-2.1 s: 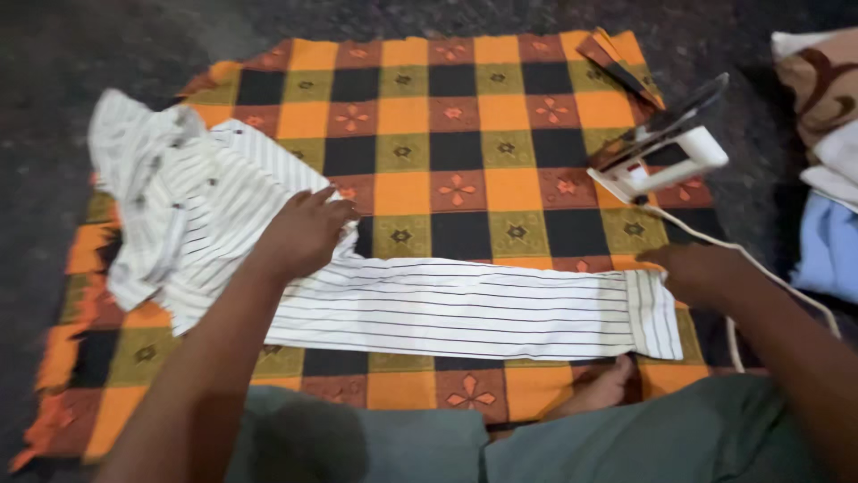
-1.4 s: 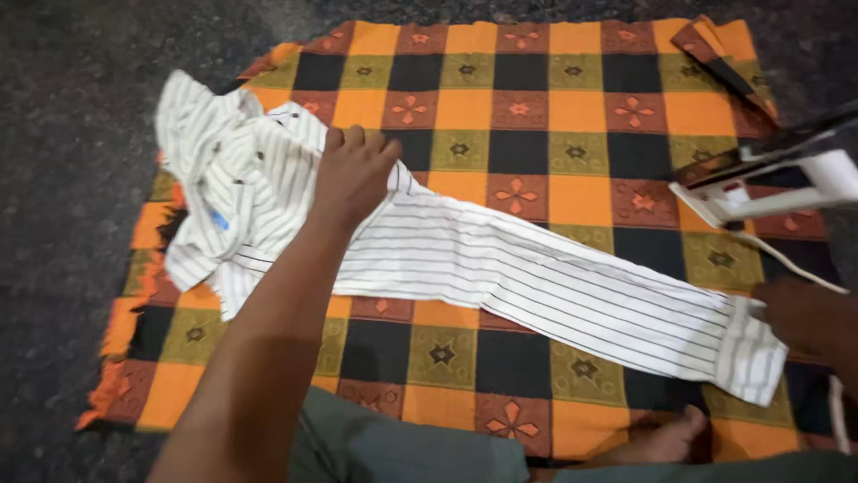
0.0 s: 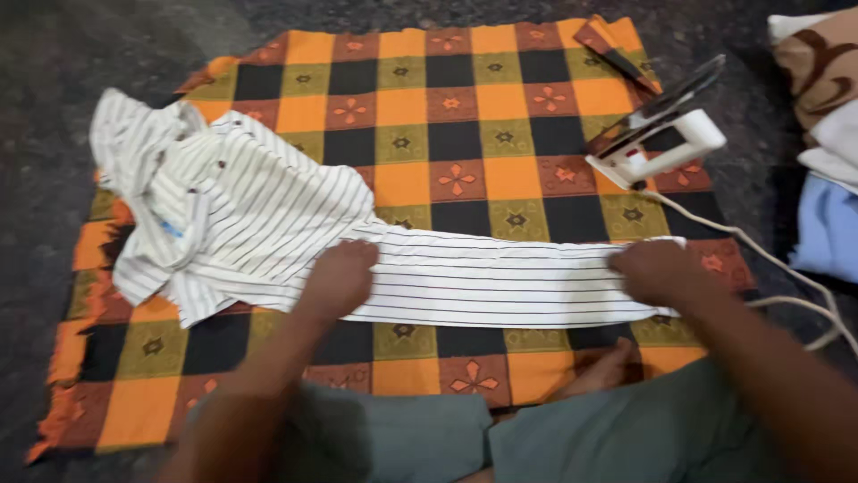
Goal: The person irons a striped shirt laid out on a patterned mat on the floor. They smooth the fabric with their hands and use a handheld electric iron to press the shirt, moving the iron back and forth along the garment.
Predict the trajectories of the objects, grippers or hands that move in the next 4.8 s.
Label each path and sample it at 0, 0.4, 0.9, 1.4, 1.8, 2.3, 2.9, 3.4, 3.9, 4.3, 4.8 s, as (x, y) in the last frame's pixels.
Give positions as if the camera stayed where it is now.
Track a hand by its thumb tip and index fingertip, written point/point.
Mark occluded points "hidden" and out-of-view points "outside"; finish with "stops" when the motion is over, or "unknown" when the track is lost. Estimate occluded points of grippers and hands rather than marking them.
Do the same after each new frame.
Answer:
white striped hooded shirt: (302, 235) (323, 228) (323, 228) (323, 228) (323, 228) (323, 228) (323, 228) (323, 228) (323, 228) (323, 228) (325, 237)
white corded electric iron: (657, 130) (657, 130) (657, 130) (657, 130) (657, 130) (657, 130) (657, 130) (657, 130) (657, 130) (657, 130) (670, 143)
left hand: (364, 273)/(369, 264) (484, 294)/(481, 248) (424, 253)/(403, 213) (357, 238)/(332, 211) (454, 275)/(443, 234) (385, 262)/(374, 226) (427, 255)/(395, 221) (430, 244)/(399, 207) (409, 264)/(385, 225) (384, 286)/(347, 248) (279, 286)/(278, 271)
right hand: (631, 282)/(623, 273) (508, 292)/(522, 246) (544, 265)/(577, 228) (590, 262)/(621, 236) (478, 280)/(495, 242) (620, 258)/(658, 243) (568, 252)/(610, 228) (557, 255)/(591, 234) (570, 260)/(610, 240) (673, 216)/(718, 192) (664, 169)/(677, 158)

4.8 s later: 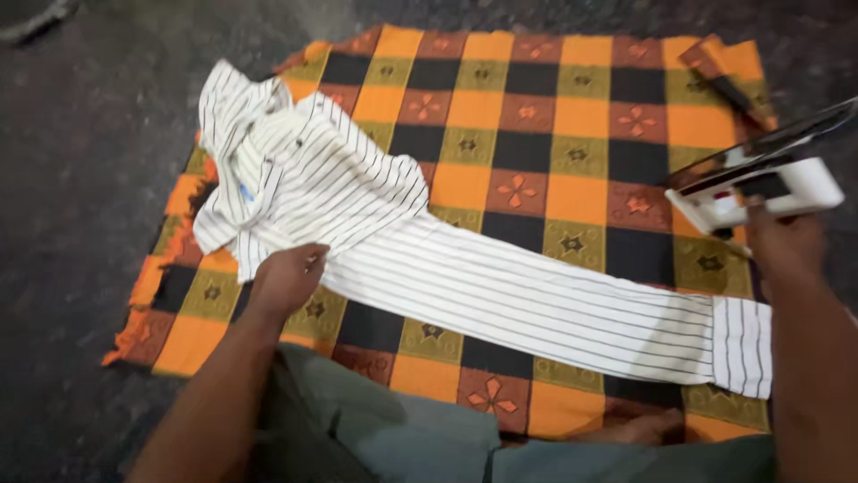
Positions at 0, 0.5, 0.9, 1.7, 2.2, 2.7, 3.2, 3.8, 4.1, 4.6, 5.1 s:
white striped hooded shirt: (375, 221) (357, 228) (355, 226) (371, 227) (377, 224) (378, 223) (383, 227) stops
white corded electric iron: (757, 181) (634, 284) (588, 338) (575, 329) (548, 327) (526, 325) (505, 323) (464, 316) (452, 316) (428, 308) (407, 307)
left hand: (327, 260)/(328, 246) (360, 278)/(358, 276) (358, 279)/(349, 275) (337, 273)/(332, 257) (338, 269)/(332, 257) (341, 264)/(334, 255) (348, 257)/(339, 255) (348, 255)/(336, 253) (349, 256)/(337, 254) (336, 257)/(340, 254) (339, 249)/(344, 246)
right hand: (746, 205)/(765, 195) (667, 283)/(674, 246) (609, 339)/(590, 303) (595, 321)/(594, 303) (574, 323)/(574, 309) (552, 317)/(552, 301) (530, 313)/(530, 300) (486, 311)/(486, 297) (467, 309)/(472, 296) (437, 304)/(451, 295) (423, 305)/(431, 291)

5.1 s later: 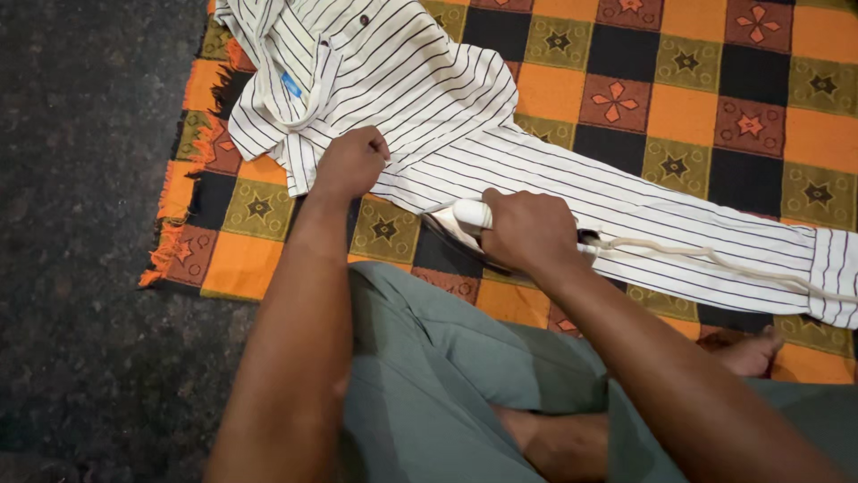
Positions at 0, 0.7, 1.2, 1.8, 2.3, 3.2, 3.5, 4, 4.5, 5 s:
white striped hooded shirt: (432, 137) (428, 138) (420, 122) (426, 127) (445, 128) (435, 129) (433, 132) stops
white corded electric iron: (496, 228) (459, 223) (470, 221) (578, 252) (572, 245) (513, 227) (504, 225) (500, 222) (494, 213) (489, 208)
left hand: (378, 159)/(383, 155) (377, 171)/(383, 167) (393, 175)/(368, 171) (391, 205)/(369, 178) (404, 198)/(370, 211) (401, 211)/(372, 219) (399, 216)/(374, 217) (393, 217)/(370, 216) stops
right hand: (487, 226)/(492, 211) (445, 220)/(459, 202) (459, 215)/(462, 207) (568, 248)/(573, 232) (570, 243)/(570, 227) (507, 222)/(507, 211) (497, 220)/(499, 212) (491, 219)/(488, 206) (485, 212)/(482, 199) (483, 209)/(482, 197)

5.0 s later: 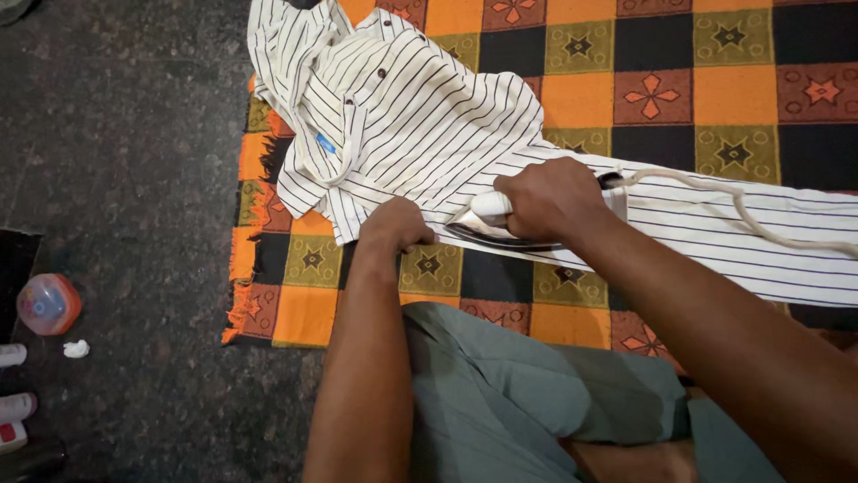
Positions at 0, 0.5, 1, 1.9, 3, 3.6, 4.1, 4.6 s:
white striped hooded shirt: (459, 154) (458, 152) (455, 152) (450, 151) (454, 163) (480, 150) stops
white corded electric iron: (520, 213) (517, 207) (514, 203) (500, 211) (581, 227) (657, 233) (714, 240) (711, 224)
left hand: (435, 241)/(413, 245) (435, 243)/(413, 245) (435, 241)/(415, 246) (416, 227)/(404, 235) (413, 213)/(395, 216) (508, 243)/(473, 217) (515, 227)/(505, 189) (532, 259)/(516, 154)
right hand: (513, 216)/(512, 204) (511, 211)/(506, 197) (499, 207)/(502, 191) (494, 213)/(489, 198) (574, 234)/(565, 217) (652, 237)/(635, 215) (706, 242)/(694, 219) (700, 223)/(698, 204)

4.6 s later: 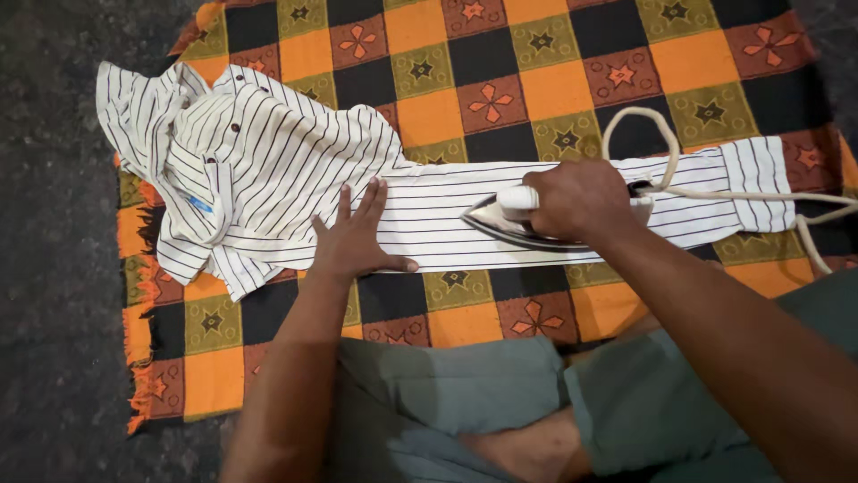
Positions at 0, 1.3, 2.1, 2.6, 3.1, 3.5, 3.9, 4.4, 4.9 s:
white corded electric iron: (547, 212) (532, 189) (551, 218) (533, 224) (513, 228) (504, 237) (492, 227) (476, 206) (463, 198)
left hand: (417, 276)/(382, 184) (411, 276)/(381, 181) (403, 274)/(374, 184) (403, 278)/(379, 185) (403, 278)/(379, 185) (398, 280)/(376, 186) (396, 280)/(376, 186) (392, 282)/(374, 185) (387, 271)/(365, 187)
right hand: (537, 213)/(535, 197) (508, 196)/(523, 178) (516, 220)/(540, 199) (512, 229)/(516, 207) (494, 234)/(497, 216) (477, 245)/(487, 226) (470, 230)/(482, 211) (468, 209)/(466, 189) (457, 204)/(452, 188)

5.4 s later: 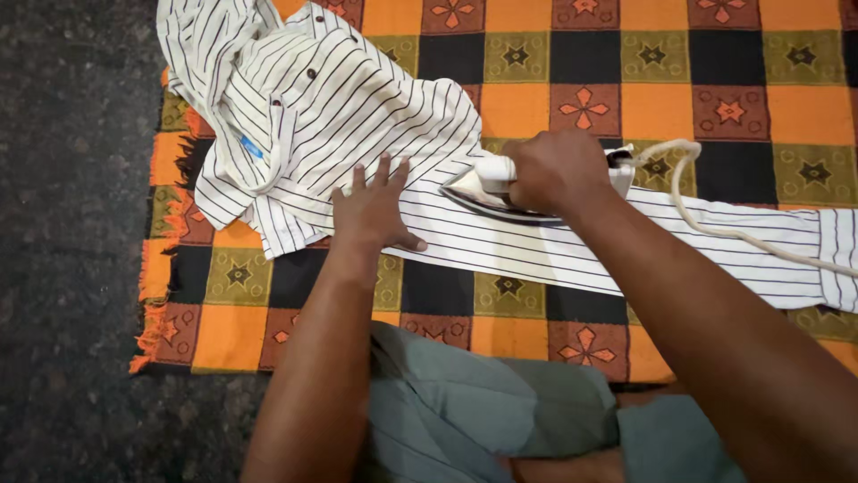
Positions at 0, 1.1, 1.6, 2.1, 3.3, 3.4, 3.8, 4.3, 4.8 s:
white striped hooded shirt: (395, 154) (389, 163) (389, 164) (381, 158) (384, 161) (382, 161) (378, 169) (371, 163) (368, 168)
white corded electric iron: (523, 181) (484, 186) (456, 203) (429, 213) (515, 173) (508, 179) (426, 228) (433, 227) (544, 205)
left hand: (421, 256)/(407, 158) (322, 162)/(327, 155) (331, 163)/(335, 153) (338, 158)/(340, 153) (361, 194)/(357, 196) (364, 194)/(358, 196) (357, 191)/(357, 190) (360, 201)/(355, 195) (376, 210)/(350, 196)
right hand: (519, 187)/(517, 165) (484, 188)/(470, 170) (455, 205)/(443, 191) (432, 218)/(419, 202) (504, 176)/(503, 158) (492, 183)/(493, 167) (431, 226)/(409, 208) (432, 230)/(421, 213) (536, 208)/(524, 186)

